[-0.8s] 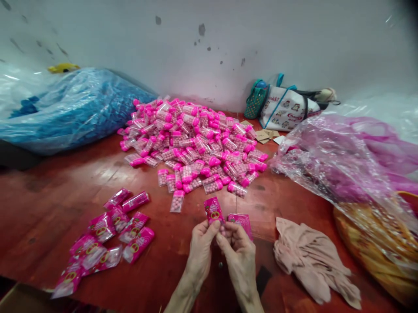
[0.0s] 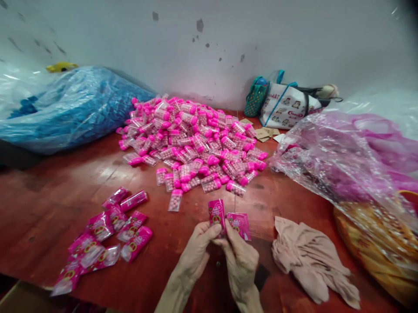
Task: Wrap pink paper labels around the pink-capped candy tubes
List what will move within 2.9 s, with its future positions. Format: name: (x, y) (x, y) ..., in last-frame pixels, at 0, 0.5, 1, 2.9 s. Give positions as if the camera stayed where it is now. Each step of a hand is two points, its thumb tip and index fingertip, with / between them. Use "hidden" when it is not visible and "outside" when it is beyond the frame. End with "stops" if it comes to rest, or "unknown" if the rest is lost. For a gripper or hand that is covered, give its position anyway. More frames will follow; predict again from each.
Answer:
pink-capped candy tube: (217, 223) (217, 227) (219, 232) (108, 227)
pink printed label sleeve: (216, 214) (216, 223) (219, 229) (109, 225)
left hand: (222, 227)/(223, 232) (224, 237)/(227, 233) (223, 242)/(230, 240) (288, 265)/(294, 263)
right hand: (224, 238)/(226, 221) (224, 245)/(228, 231) (224, 249)/(228, 239) (304, 258)/(300, 261)

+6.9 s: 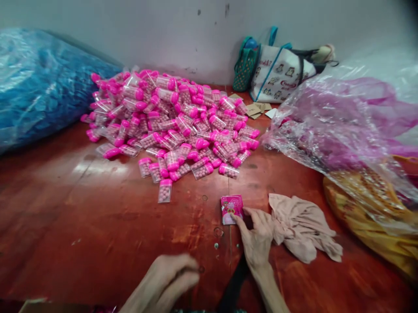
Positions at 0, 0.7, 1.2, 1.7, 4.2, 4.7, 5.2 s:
pink printed label sleeve: (231, 209) (232, 208) (242, 205) (230, 209) (200, 206) (200, 202) (195, 199)
right hand: (236, 215)/(242, 211) (238, 211)/(241, 211) (251, 211)/(249, 209) (233, 220)/(233, 214) unknown

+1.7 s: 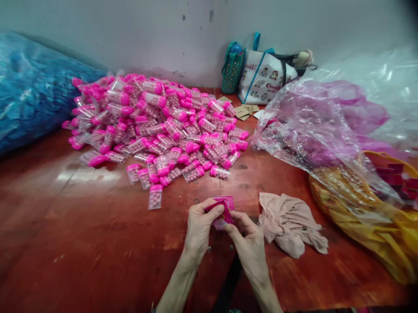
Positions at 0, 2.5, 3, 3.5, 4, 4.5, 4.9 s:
pink printed label sleeve: (221, 211) (192, 210) (192, 206) (186, 204) (185, 200) (187, 200) (190, 201)
pink-capped candy tube: (219, 173) (219, 173) (219, 173) (219, 173) (219, 174) (203, 214) (204, 216)
left hand: (224, 207)/(225, 209) (186, 193)/(188, 197) (184, 189)/(186, 193) (180, 187)/(181, 193) (177, 183)/(175, 188) (177, 185)/(177, 195) (182, 187)/(185, 193)

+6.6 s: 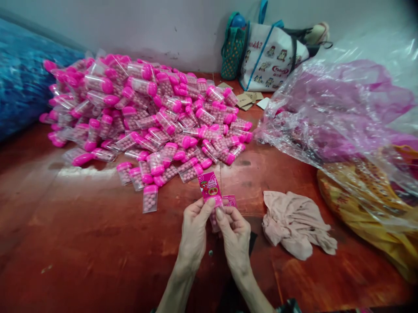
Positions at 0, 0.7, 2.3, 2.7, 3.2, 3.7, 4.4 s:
pink-capped candy tube: (215, 213) (218, 212) (214, 209) (222, 212) (222, 207) (217, 211) (213, 208)
right hand: (219, 211)/(216, 216) (222, 209)/(220, 214) (215, 215)/(210, 222) (222, 219)/(217, 227) (223, 215)/(218, 223) (218, 219)/(213, 228) (216, 211)/(209, 220)

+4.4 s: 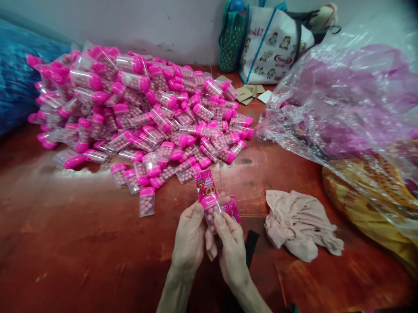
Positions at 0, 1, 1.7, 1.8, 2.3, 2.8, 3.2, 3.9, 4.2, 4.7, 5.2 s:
pink printed label sleeve: (206, 187) (221, 190) (247, 197) (247, 197) (247, 198) (249, 198) (244, 190) (223, 179) (238, 188) (217, 191) (220, 195)
pink-capped candy tube: (213, 213) (221, 214) (232, 213) (231, 214) (233, 216) (231, 215) (228, 209) (218, 203) (227, 208) (216, 223) (225, 223)
left hand: (204, 203)/(218, 194) (218, 212)/(225, 203) (233, 216)/(237, 221) (237, 220)/(237, 221) (238, 221)/(240, 215) (236, 222)/(238, 214) (229, 215)/(233, 218) (216, 209)/(221, 207) (222, 214)/(227, 205) (215, 207)/(216, 208) (221, 214)/(226, 224)
right hand: (216, 215)/(209, 225) (230, 205)/(223, 204) (232, 204)/(225, 208) (233, 203)/(227, 213) (230, 205)/(227, 214) (227, 206)/(226, 212) (236, 204)/(229, 206) (223, 214)/(221, 202) (227, 216)/(220, 206) (226, 224)/(213, 219) (233, 224)/(224, 227)

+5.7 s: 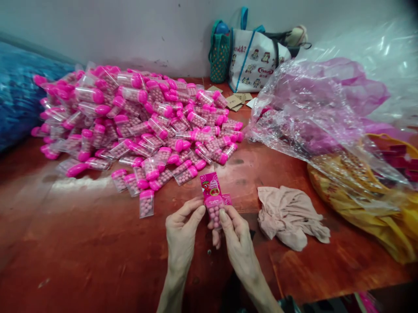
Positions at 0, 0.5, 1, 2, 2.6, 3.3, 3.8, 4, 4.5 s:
pink printed label sleeve: (211, 188) (211, 186) (209, 187) (208, 188) (195, 193) (199, 191) (194, 192) (199, 193) (206, 191)
pink-capped candy tube: (216, 212) (214, 211) (213, 210) (213, 211) (204, 216) (205, 213) (202, 213) (206, 214) (211, 211)
left hand: (203, 208)/(203, 200) (202, 209)/(209, 202) (204, 208)/(209, 210) (205, 211)/(210, 211) (203, 202)/(206, 199) (200, 201)/(210, 198) (195, 200)/(204, 196) (203, 202)/(210, 199) (206, 202)/(213, 204)
right hand: (221, 211)/(212, 215) (219, 209)/(210, 214) (220, 210)/(211, 214) (220, 211)/(213, 218) (209, 217)/(202, 222) (208, 218)/(203, 231) (203, 219)/(200, 233) (206, 219)/(202, 232) (212, 214)/(206, 227)

